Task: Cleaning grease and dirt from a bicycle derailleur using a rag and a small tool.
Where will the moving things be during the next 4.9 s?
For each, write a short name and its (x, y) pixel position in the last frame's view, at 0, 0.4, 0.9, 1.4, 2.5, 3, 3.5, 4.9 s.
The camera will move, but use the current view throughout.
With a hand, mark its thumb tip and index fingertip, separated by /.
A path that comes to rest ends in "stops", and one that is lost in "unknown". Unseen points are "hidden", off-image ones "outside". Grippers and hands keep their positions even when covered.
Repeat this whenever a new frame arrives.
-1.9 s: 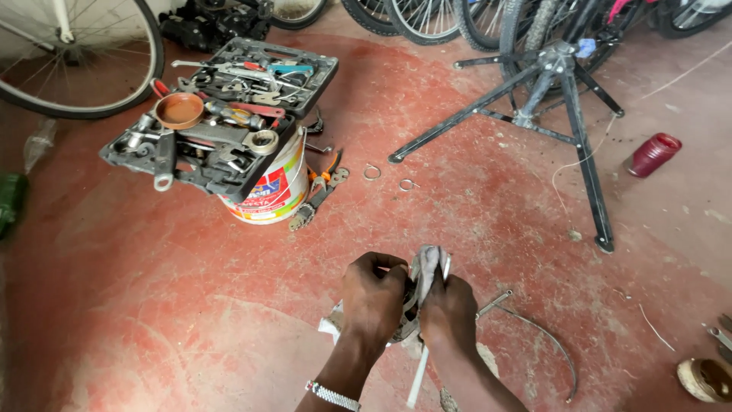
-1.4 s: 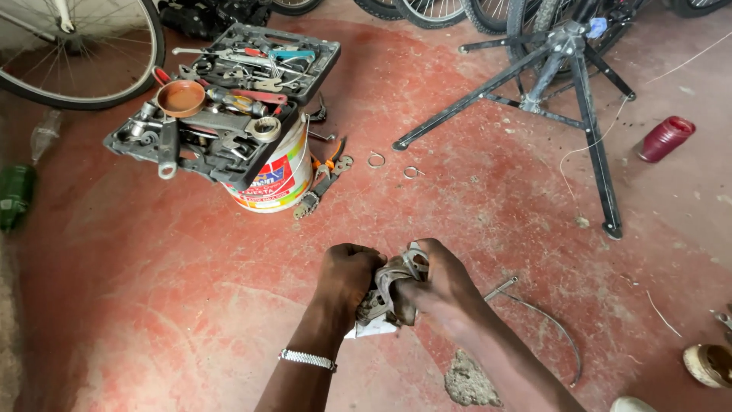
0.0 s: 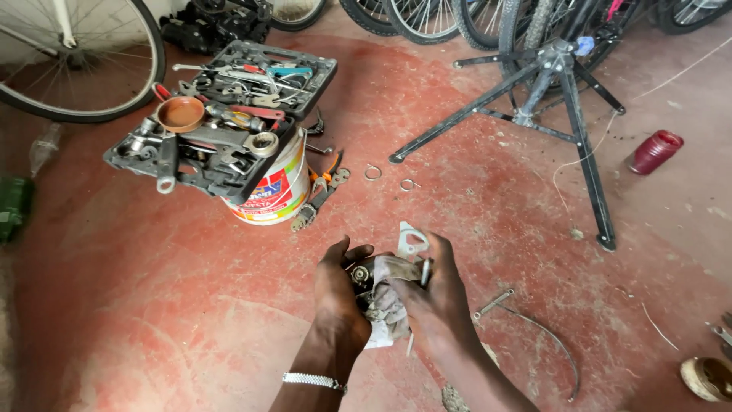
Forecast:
black and silver derailleur: (368, 278) (379, 261) (383, 259) (384, 252) (389, 273) (378, 270) (371, 272) (361, 268)
dirty grey rag: (391, 292) (381, 306) (408, 270) (396, 292) (412, 283) (422, 267) (394, 290) (385, 282)
thin white stick tool: (420, 298) (419, 305) (418, 315) (416, 325) (442, 271) (428, 318) (423, 312) (415, 281)
left hand: (338, 242)/(367, 249) (357, 239)/(382, 235) (372, 242)/(386, 228) (369, 239)/(380, 224) (368, 234)/(407, 242) (357, 237)/(373, 233) (360, 246)/(371, 237) (348, 244)/(357, 237)
right hand: (392, 282)/(415, 233) (383, 301)/(391, 279) (415, 277)/(413, 273) (398, 263)/(399, 266) (431, 257)/(424, 263) (419, 260)/(413, 254) (384, 274)/(399, 283) (389, 267)/(382, 282)

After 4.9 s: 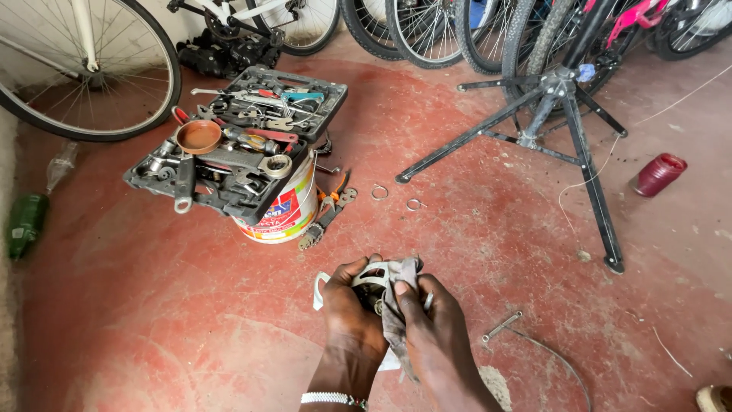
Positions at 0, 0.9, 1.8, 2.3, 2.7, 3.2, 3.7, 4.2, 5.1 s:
black and silver derailleur: (373, 288) (373, 290) (394, 287) (392, 286) (385, 285) (382, 280) (389, 279) (380, 277) (383, 269)
dirty grey rag: (398, 303) (401, 308) (418, 293) (410, 308) (408, 305) (413, 305) (413, 308) (412, 312) (416, 290)
thin white stick tool: (428, 302) (436, 293) (429, 330) (425, 350) (438, 323) (454, 288) (448, 315) (442, 345) (435, 347)
left hand: (360, 264)/(368, 257) (353, 267)/(353, 257) (374, 255)/(411, 259) (370, 255)/(401, 255) (359, 254)/(394, 253) (327, 238)/(383, 244) (361, 241)/(400, 254) (314, 249)/(373, 246) (338, 247)/(378, 242)
right hand: (402, 289)/(394, 303) (407, 282)/(406, 299) (416, 284)/(427, 291) (425, 278)/(413, 285) (411, 289)/(409, 267) (433, 278)/(426, 272) (399, 325)/(390, 294) (425, 281)/(421, 282) (420, 281)/(411, 278)

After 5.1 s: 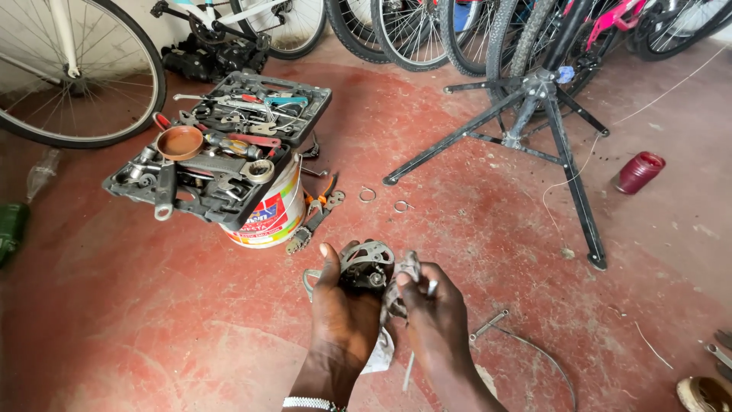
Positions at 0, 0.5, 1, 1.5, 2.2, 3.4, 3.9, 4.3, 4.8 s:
black and silver derailleur: (365, 268) (368, 264) (367, 255) (371, 255) (374, 262) (371, 260) (379, 263) (372, 263) (387, 267)
dirty grey rag: (398, 288) (397, 285) (400, 316) (394, 318) (397, 303) (399, 305) (405, 303) (395, 300) (408, 295)
thin white stick tool: (416, 343) (415, 337) (437, 326) (427, 324) (416, 329) (406, 343) (417, 335) (413, 331) (430, 310)
left hand: (319, 247)/(360, 242) (340, 245)/(365, 243) (358, 250)/(364, 238) (359, 248)/(366, 236) (370, 258)/(374, 247) (364, 255)/(381, 249) (372, 258)/(381, 248) (364, 255)/(382, 252) (378, 264)/(392, 253)
right hand: (401, 280)/(393, 276) (400, 265)/(389, 274) (405, 267)/(397, 271) (387, 278)/(388, 272) (402, 274)/(400, 277) (403, 282)/(398, 279) (408, 277)/(409, 274) (396, 287)/(394, 270) (417, 275)/(411, 280)

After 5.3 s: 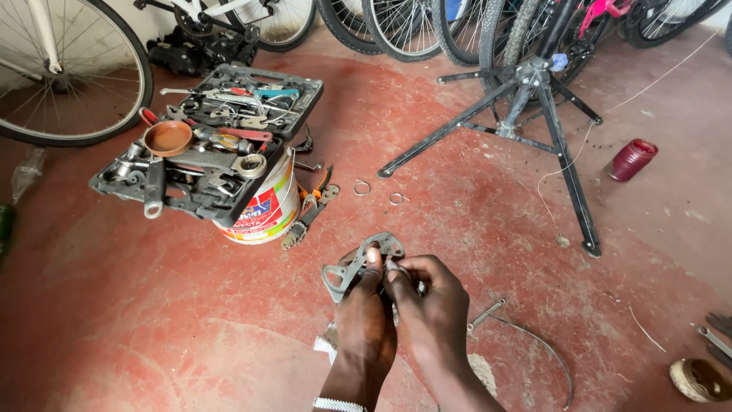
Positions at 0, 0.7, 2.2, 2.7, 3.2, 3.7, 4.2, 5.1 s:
black and silver derailleur: (375, 257) (396, 257) (375, 254) (369, 257) (379, 258) (382, 263) (383, 263) (356, 243)
dirty grey rag: (391, 280) hidden (404, 302) (400, 291) (395, 307) (395, 313) (394, 320) (397, 312)
thin white stick tool: (421, 288) hidden (406, 326) (405, 294) (428, 335) (403, 334) (414, 291) (437, 275)
left hand: (368, 254)/(374, 248) (385, 247)/(403, 252) (321, 245)/(372, 242) (321, 250)/(385, 239) (356, 246)/(389, 250) (352, 251)/(382, 253) (358, 252)/(389, 259) (312, 243)/(362, 236)
right hand: (408, 275)/(410, 268) (401, 276)/(414, 284) (392, 275)/(388, 261) (371, 295)/(373, 258) (374, 289)/(372, 261) (377, 288)/(378, 261) (373, 287)/(373, 269) (417, 260)/(419, 292)

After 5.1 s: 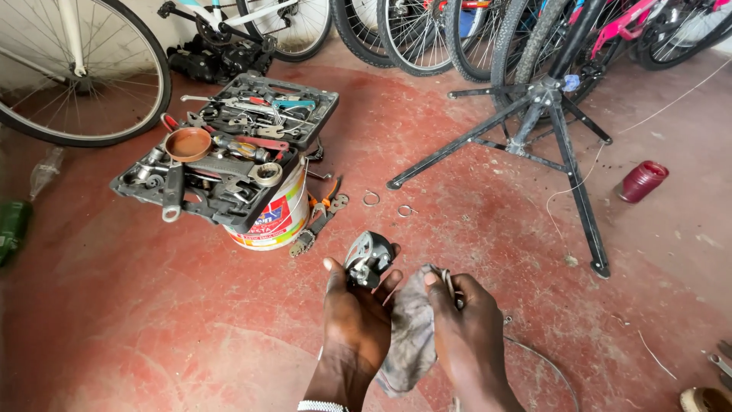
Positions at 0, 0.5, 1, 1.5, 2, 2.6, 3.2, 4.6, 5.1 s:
black and silver derailleur: (368, 260) (365, 267) (379, 276) (387, 266) (387, 262) (385, 275) (382, 276) (385, 277) (387, 279)
dirty grey rag: (409, 332) (384, 276) (399, 285) (411, 305) (429, 298) (403, 331) (412, 304) (390, 334) (396, 329)
thin white stick tool: (451, 295) (442, 313) (434, 329) (426, 345) (454, 355) (437, 352) hidden (423, 329) (414, 347)
left hand: (325, 259)/(375, 253) (338, 267)/(366, 265) (349, 254)/(382, 253) (356, 252)/(392, 242) (355, 257)/(372, 240) (364, 260)/(375, 250) (357, 264)/(363, 253) (360, 269)/(363, 253) (357, 272)/(364, 258)
right hand: (431, 279)/(432, 313) (387, 310)/(386, 280) (394, 309)/(397, 283) (427, 266)/(413, 281) (441, 275)/(426, 270) (407, 282)/(422, 314) (416, 288)/(424, 275) (393, 308)/(393, 297) (432, 292)/(416, 291)

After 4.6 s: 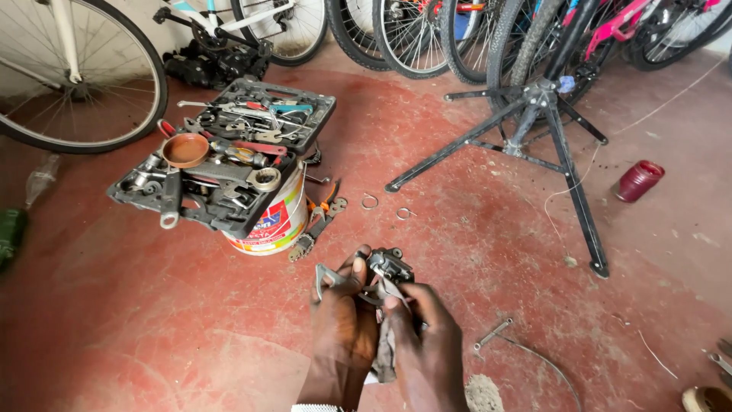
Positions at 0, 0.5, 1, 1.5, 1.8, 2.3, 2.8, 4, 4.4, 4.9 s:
black and silver derailleur: (383, 275) (385, 278) (395, 285) (406, 277) (403, 280) (393, 266) (409, 273) (404, 267) (413, 268) (412, 271)
dirty grey rag: (388, 332) (394, 326) (393, 329) (396, 321) (411, 333) (444, 266) (444, 269) (436, 290) (423, 318) (425, 331)
thin white stick tool: (421, 326) (412, 344) (411, 348) (428, 348) (445, 346) (421, 327) (417, 305) (395, 329) (366, 334) (383, 331)
left hand: (358, 268)/(361, 252) (355, 270)/(362, 257) (380, 273)/(383, 257) (330, 230)/(379, 233) (411, 310)/(411, 269) (401, 282)/(387, 254) (417, 295)/(407, 253) (390, 277)/(379, 288) (396, 287)/(387, 282) (397, 282)/(391, 283)
right hand: (390, 305)/(391, 295) (429, 290)/(414, 289) (420, 276)/(400, 279) (441, 269)/(420, 260) (429, 262)/(414, 281) (465, 238)/(452, 241) (444, 257)/(438, 260) (448, 282)/(441, 270) (450, 301)/(424, 285) (437, 290)/(436, 307)

